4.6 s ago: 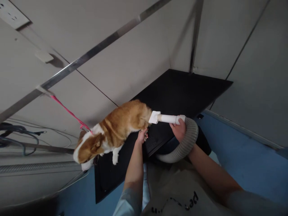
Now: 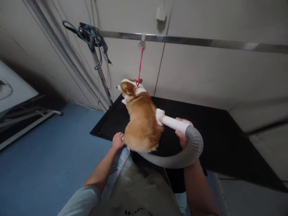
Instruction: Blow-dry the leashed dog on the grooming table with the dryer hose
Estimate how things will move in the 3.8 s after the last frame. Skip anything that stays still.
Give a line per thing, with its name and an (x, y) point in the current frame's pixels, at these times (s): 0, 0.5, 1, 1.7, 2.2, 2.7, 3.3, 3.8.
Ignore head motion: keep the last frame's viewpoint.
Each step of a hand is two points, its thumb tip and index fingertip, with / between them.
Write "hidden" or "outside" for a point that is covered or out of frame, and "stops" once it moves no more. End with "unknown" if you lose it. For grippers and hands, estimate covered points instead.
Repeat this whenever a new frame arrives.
gray dryer hose with white nozzle: (184, 128) (177, 160) (194, 156) (192, 156) (171, 145) (155, 138) (181, 131) (186, 144)
left hand: (126, 139)/(124, 139) (126, 138)/(124, 139) (124, 139)/(123, 139) (117, 129)/(117, 128) (117, 127)/(117, 126) stops
right hand: (174, 135)/(177, 124) (169, 163)/(176, 146) (194, 156)/(198, 153) (191, 156)/(193, 152) (162, 148)/(168, 133) (149, 145)/(148, 133) (175, 130)/(179, 125) (185, 143)/(186, 140)

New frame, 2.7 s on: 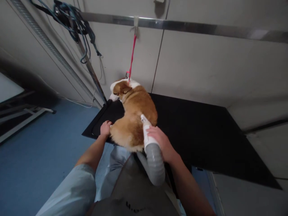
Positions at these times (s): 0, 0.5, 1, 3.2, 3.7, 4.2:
gray dryer hose with white nozzle: (151, 143) (180, 133) (184, 146) hidden (176, 141) (183, 152)
right hand: (144, 150)/(143, 137) (173, 133)/(177, 127) (183, 146)/(185, 142) unknown

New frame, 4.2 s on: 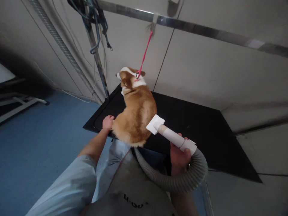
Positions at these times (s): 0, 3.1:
gray dryer hose with white nozzle: (187, 146) (170, 158)
right hand: (185, 145)/(185, 140) (160, 158)/(169, 144)

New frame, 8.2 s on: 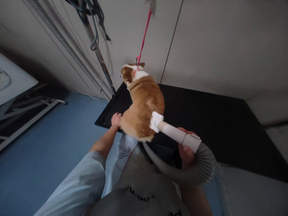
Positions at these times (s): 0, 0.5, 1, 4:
gray dryer hose with white nozzle: (191, 142) (182, 147) (174, 153) (172, 85)

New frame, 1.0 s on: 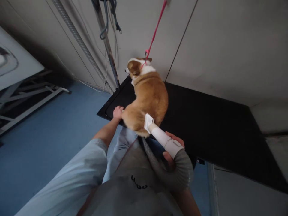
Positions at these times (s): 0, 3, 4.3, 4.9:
gray dryer hose with white nozzle: (173, 148) (178, 83) hidden (163, 147)
right hand: (164, 150)/(170, 136) (170, 88)/(175, 79) unknown

